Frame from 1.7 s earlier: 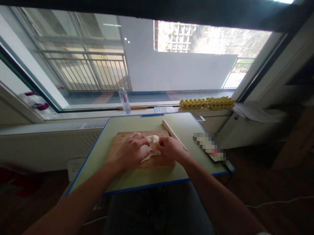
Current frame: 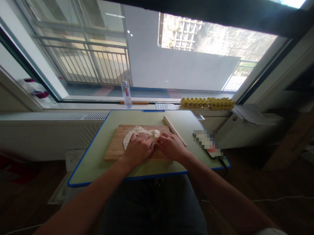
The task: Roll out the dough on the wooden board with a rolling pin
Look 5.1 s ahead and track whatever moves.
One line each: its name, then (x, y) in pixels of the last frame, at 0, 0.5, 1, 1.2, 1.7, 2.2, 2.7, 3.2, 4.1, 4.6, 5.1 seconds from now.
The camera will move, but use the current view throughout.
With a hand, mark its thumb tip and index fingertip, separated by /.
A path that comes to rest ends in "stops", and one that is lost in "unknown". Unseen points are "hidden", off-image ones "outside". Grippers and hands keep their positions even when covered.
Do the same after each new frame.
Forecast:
pale dough sheet: (140, 134) (140, 134) (141, 133) (140, 133) (140, 133) (140, 134) (139, 134) (139, 134) (144, 139) (145, 140) (145, 133)
left hand: (153, 144)/(151, 146) (155, 145)/(152, 145) (153, 143)/(152, 144) (153, 144)/(152, 144) (153, 143)/(152, 144) (154, 144)/(152, 143) (156, 141)/(154, 143) (158, 142)/(152, 142) (143, 134)/(140, 129) (143, 137)/(142, 130) (151, 151)/(148, 147)
right hand: (157, 143)/(158, 144) (159, 141)/(159, 144) (160, 143)/(160, 143) (162, 140)/(161, 143) (158, 143)/(157, 142) (159, 140)/(158, 143) (161, 140)/(158, 138) (158, 139)/(156, 135) (152, 144)/(151, 132) (152, 147)/(150, 148) (154, 145)/(152, 145)

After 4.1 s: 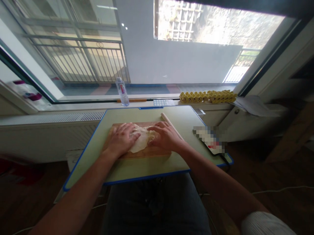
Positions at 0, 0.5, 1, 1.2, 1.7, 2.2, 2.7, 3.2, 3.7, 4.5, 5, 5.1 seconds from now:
pale dough sheet: (141, 138) (142, 140) (142, 132) (143, 133) (141, 134) (139, 134) (140, 135) (139, 137) (137, 136) stops
left hand: (140, 134)/(138, 128) (140, 136)/(139, 129) (149, 150)/(146, 147) (147, 147)/(145, 148) (144, 154)/(139, 150) (142, 149)/(141, 151) (139, 151)/(136, 152) (137, 152)/(132, 151) (135, 148)/(132, 146) (131, 148)/(131, 144) (130, 140)/(132, 138) (132, 142)/(134, 138)
right hand: (150, 143)/(148, 131) (150, 147)/(147, 147) (152, 144)/(150, 145) (152, 150)/(148, 145) (148, 146)/(145, 146) (144, 150)/(144, 149) (144, 150)/(142, 146) (140, 148)/(141, 148) (137, 147)/(139, 148) (135, 144)/(137, 145) stops

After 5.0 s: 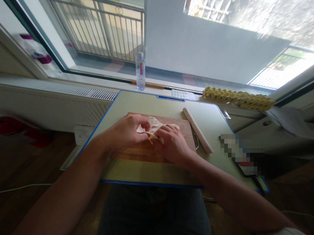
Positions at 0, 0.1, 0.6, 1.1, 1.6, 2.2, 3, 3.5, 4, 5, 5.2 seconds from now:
pale dough sheet: (153, 129) (153, 129) (154, 130) (155, 131) (156, 130) (158, 132) stops
left hand: (147, 135)/(149, 132) (149, 138)/(152, 133) (147, 136)/(152, 136) (155, 140)/(156, 140) (155, 135)/(154, 135) (156, 139)/(159, 140) (157, 139)/(157, 138) (157, 138)/(158, 138) (158, 140)/(161, 137) (155, 136)/(160, 135) (157, 135)/(160, 135)
right hand: (151, 138)/(155, 142) (152, 138)/(155, 140) (156, 143)/(156, 142) (158, 148)/(158, 141) (159, 145)/(159, 140) (163, 148)/(160, 140) (167, 144)/(161, 139) (163, 143)/(161, 141) (165, 141)/(163, 138) (164, 141)/(162, 134) (165, 139)/(163, 134)

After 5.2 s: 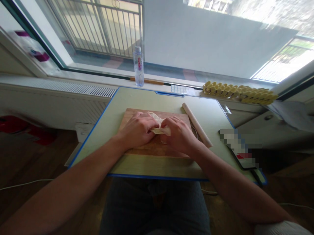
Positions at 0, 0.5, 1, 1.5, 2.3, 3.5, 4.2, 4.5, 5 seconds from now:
right hand: (164, 134)/(162, 129) (166, 135)/(163, 128) (167, 135)/(164, 128) (167, 136)/(165, 129) (169, 139)/(165, 130) (167, 137)/(165, 131) (170, 134)/(168, 131) (171, 128)/(170, 129) (169, 129)/(169, 130)

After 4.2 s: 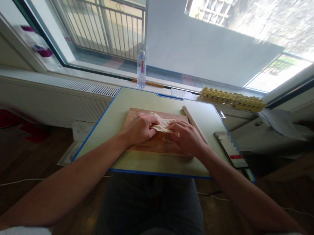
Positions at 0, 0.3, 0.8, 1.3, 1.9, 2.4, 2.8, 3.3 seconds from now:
pale dough sheet: (161, 125) (162, 124) (161, 124) (159, 124) (159, 125) (155, 122) (155, 120) (164, 120)
left hand: (155, 129)/(158, 128) (155, 129)/(158, 127) (157, 128)/(159, 127) (160, 132)/(161, 126) (155, 129)/(155, 128) (156, 129)/(156, 122) (154, 122)/(156, 119) (159, 124)/(160, 111)
right hand: (169, 134)/(167, 131) (170, 129)/(169, 129) (168, 129)/(168, 130) (168, 130)/(167, 129) (162, 132)/(159, 125) (163, 123)/(159, 124) (159, 127)/(156, 122) (170, 119)/(165, 114)

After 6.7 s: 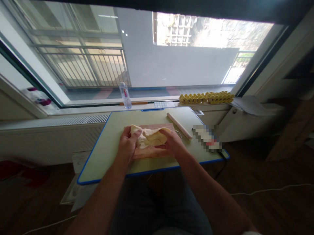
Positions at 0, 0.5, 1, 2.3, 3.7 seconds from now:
pale dough sheet: (151, 137) (155, 132) (156, 137) (146, 141) (146, 141)
wooden rolling pin: (179, 126) (179, 126) (179, 126) (137, 134) (134, 136)
left hand: (143, 130)/(139, 130) (145, 127)/(142, 128) (143, 135)/(137, 131) (133, 128)/(132, 124) (131, 135)/(129, 128)
right hand: (159, 130)/(159, 131) (165, 125)/(165, 130) (172, 128)/(172, 133) (142, 131)/(142, 128) (141, 134)/(146, 126)

